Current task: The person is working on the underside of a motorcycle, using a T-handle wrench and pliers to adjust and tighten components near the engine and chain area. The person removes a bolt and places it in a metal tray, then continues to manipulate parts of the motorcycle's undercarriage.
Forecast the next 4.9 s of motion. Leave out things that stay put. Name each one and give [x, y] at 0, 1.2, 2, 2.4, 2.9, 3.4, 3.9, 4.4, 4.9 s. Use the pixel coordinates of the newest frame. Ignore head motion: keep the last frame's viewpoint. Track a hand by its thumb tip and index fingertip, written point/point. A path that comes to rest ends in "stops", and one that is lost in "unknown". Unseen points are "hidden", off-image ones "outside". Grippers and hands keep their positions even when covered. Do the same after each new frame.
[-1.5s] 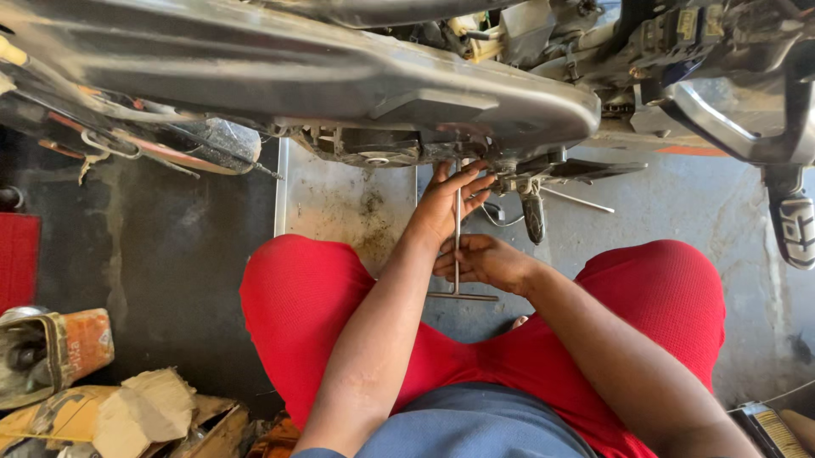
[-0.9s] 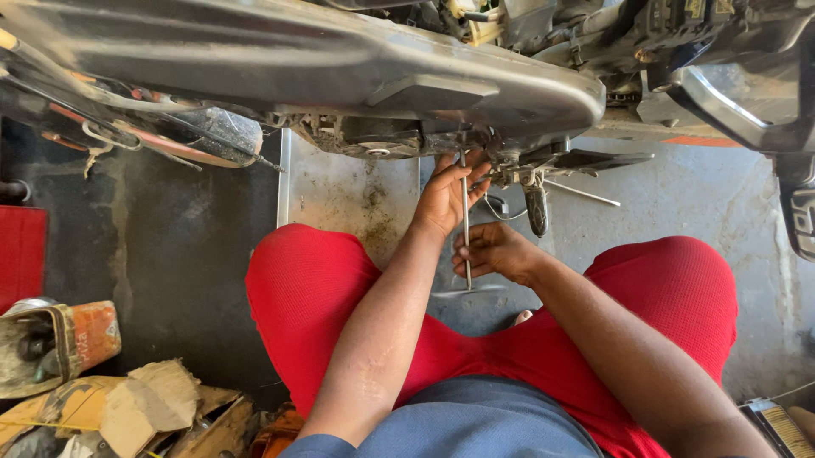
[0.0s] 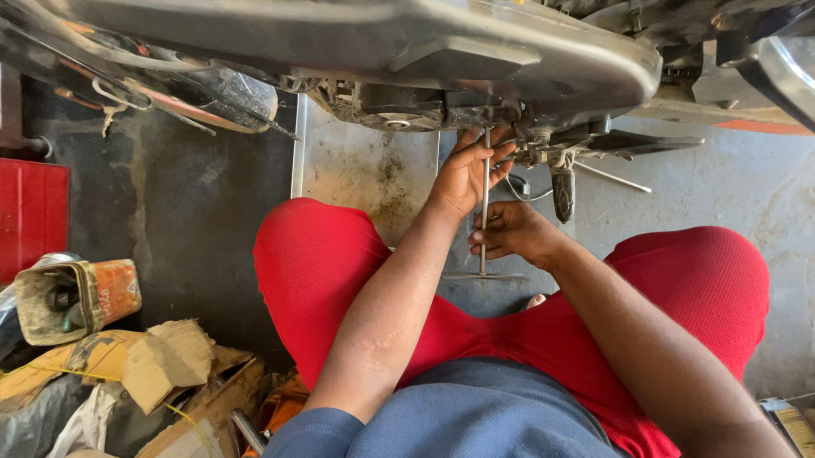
steel T-handle wrench: [485, 210] [490, 212] [517, 198] [527, 191] [526, 163] [505, 212] [497, 219] [536, 221] [553, 249]
black sprocket cover: [481, 111] [481, 111] [481, 111] [489, 112] [479, 110] [466, 152] [458, 223] [496, 249] [497, 220]
left hand: [487, 150]/[489, 120] [490, 151]/[493, 126] [470, 152]/[454, 135] [482, 130]/[455, 75] [478, 117]/[455, 94] [459, 134]/[435, 147] [453, 233]/[429, 151] [481, 268]/[466, 252] [477, 234]/[474, 212]
right hand: [477, 235]/[477, 229] [486, 218]/[477, 226] [506, 204]/[510, 234] [526, 170]/[500, 158] [505, 153]/[500, 136] [498, 195]/[489, 180] [479, 215]/[463, 208] [514, 212]/[520, 221] [542, 257]/[529, 243]

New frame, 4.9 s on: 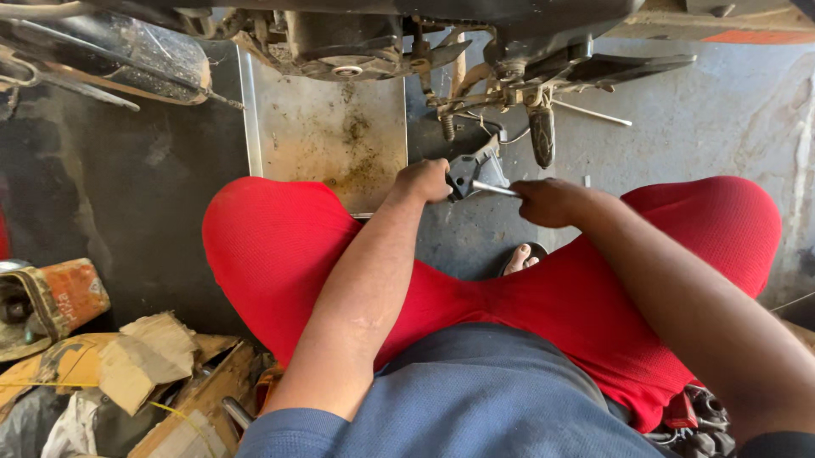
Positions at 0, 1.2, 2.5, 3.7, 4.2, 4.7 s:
steel T-handle wrench: [535, 197] [498, 264] [457, 217] [451, 208] [452, 203] hidden
black sprocket cover: [474, 173] [298, 105] [281, 80] stops
left hand: [454, 190]/[449, 166] [402, 155]/[364, 118] [419, 140]/[410, 113] [420, 84]/[406, 61] [408, 101]/[395, 55] [427, 79]/[419, 52]
right hand: [524, 207]/[509, 194] [494, 286]/[486, 280] [474, 236]/[475, 217] [481, 234]/[465, 200] [467, 223]/[475, 222] [493, 229]/[491, 227]

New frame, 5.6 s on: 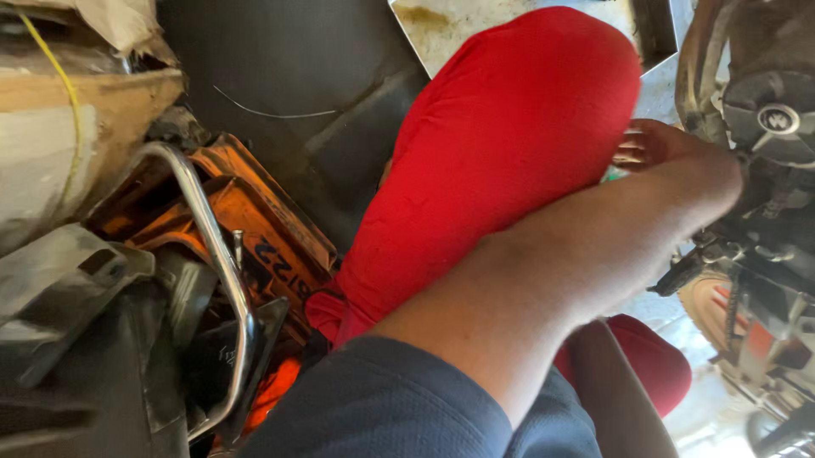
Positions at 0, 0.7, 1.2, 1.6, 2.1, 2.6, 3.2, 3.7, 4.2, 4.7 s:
steel T-handle wrench: hidden hidden [502, 238] [568, 218] stops
left hand: [626, 214]/[613, 166] [610, 216]/[596, 194] [611, 224]/[604, 211] [580, 202]/[572, 179] [605, 183]/[591, 175] [596, 190]/[606, 179] [630, 197]/[637, 179] [694, 287]/[697, 264] [670, 208]/[671, 193] outside
right hand: [530, 255]/[529, 251] [507, 239]/[511, 225] [512, 258]/[516, 229] [518, 261]/[520, 231] [523, 234]/[518, 202] [522, 273]/[521, 238] [529, 278]/[531, 245] [595, 244]/[592, 219] [548, 269]/[551, 239] [562, 261]/[558, 229]

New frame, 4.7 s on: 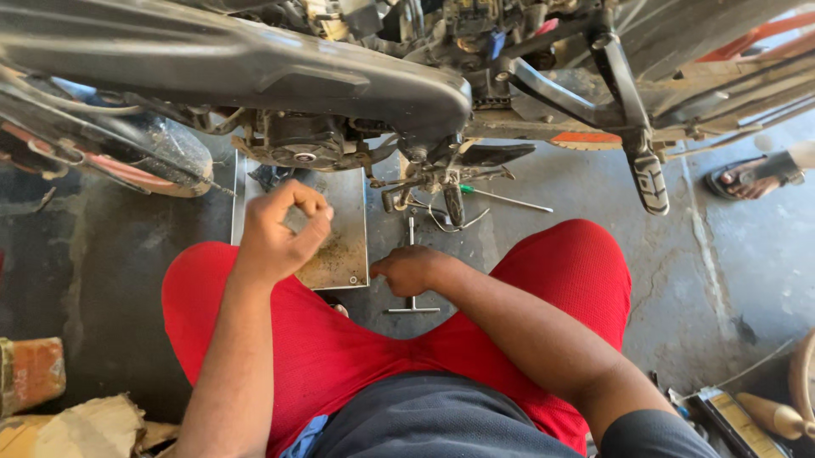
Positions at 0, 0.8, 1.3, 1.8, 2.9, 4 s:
right hand: [390, 290]/[372, 278] [384, 294]/[375, 271] [405, 256]/[396, 231] [433, 233]/[443, 171] [340, 324]/[308, 205] [364, 212]/[354, 204]

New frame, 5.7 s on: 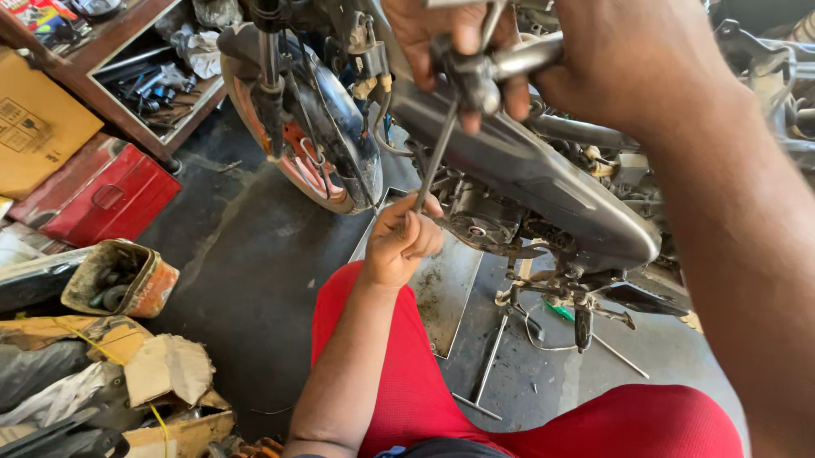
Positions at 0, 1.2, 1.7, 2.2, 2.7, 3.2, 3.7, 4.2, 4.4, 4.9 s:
long steel T-handle wrench: [439, 146] [489, 353] [387, 380] [351, 329] [364, 359] [468, 361] [453, 304] [452, 278] [457, 272] hidden
chrome socket wrench with extension: [490, 74] [537, 136] [463, 138] [510, 167] [523, 391] [514, 393] [506, 395] [497, 397] stops
left hand: [406, 216]/[437, 212] [438, 322]/[465, 308] [383, 324]/[411, 322] [363, 284]/[387, 286] [408, 298]/[421, 291] [485, 301]/[485, 289] [443, 255]/[432, 252] [442, 247]/[429, 246] [458, 255]/[451, 247] [464, 264]/[463, 254]

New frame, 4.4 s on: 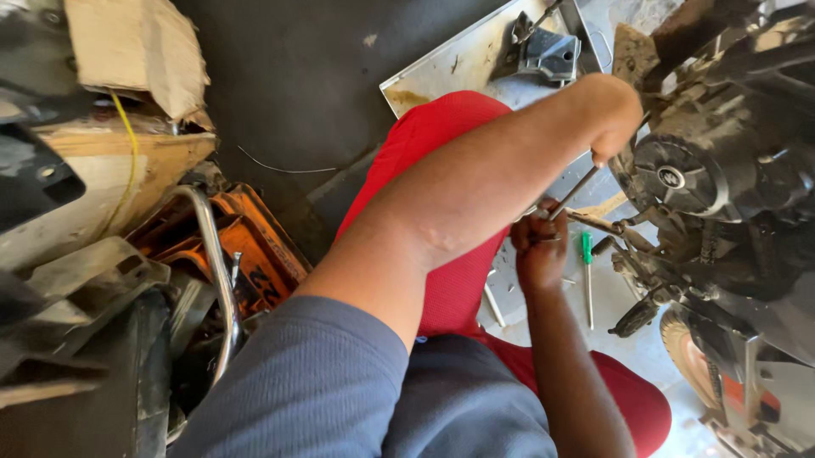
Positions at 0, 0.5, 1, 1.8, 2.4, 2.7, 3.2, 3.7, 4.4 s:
long steel T-handle wrench: [579, 187] hidden hidden hidden [569, 193] [566, 183] [565, 162] [553, 152] [555, 157]
left hand: [593, 165]/[589, 144] [591, 180]/[592, 162] [579, 179]/[584, 157] [570, 182]/[584, 154] [570, 185]/[570, 170] [568, 206]/[568, 176] [507, 195]/[518, 175] [496, 184]/[499, 174] [492, 192]/[514, 175]
right hand: [539, 220]/[540, 205] [550, 212]/[548, 198] [551, 189]/[546, 168] [550, 195]/[550, 173] [543, 204]/[541, 184] [541, 194]/[537, 176] [506, 221]/[497, 208] [497, 199]/[485, 196] [507, 205]/[499, 206]

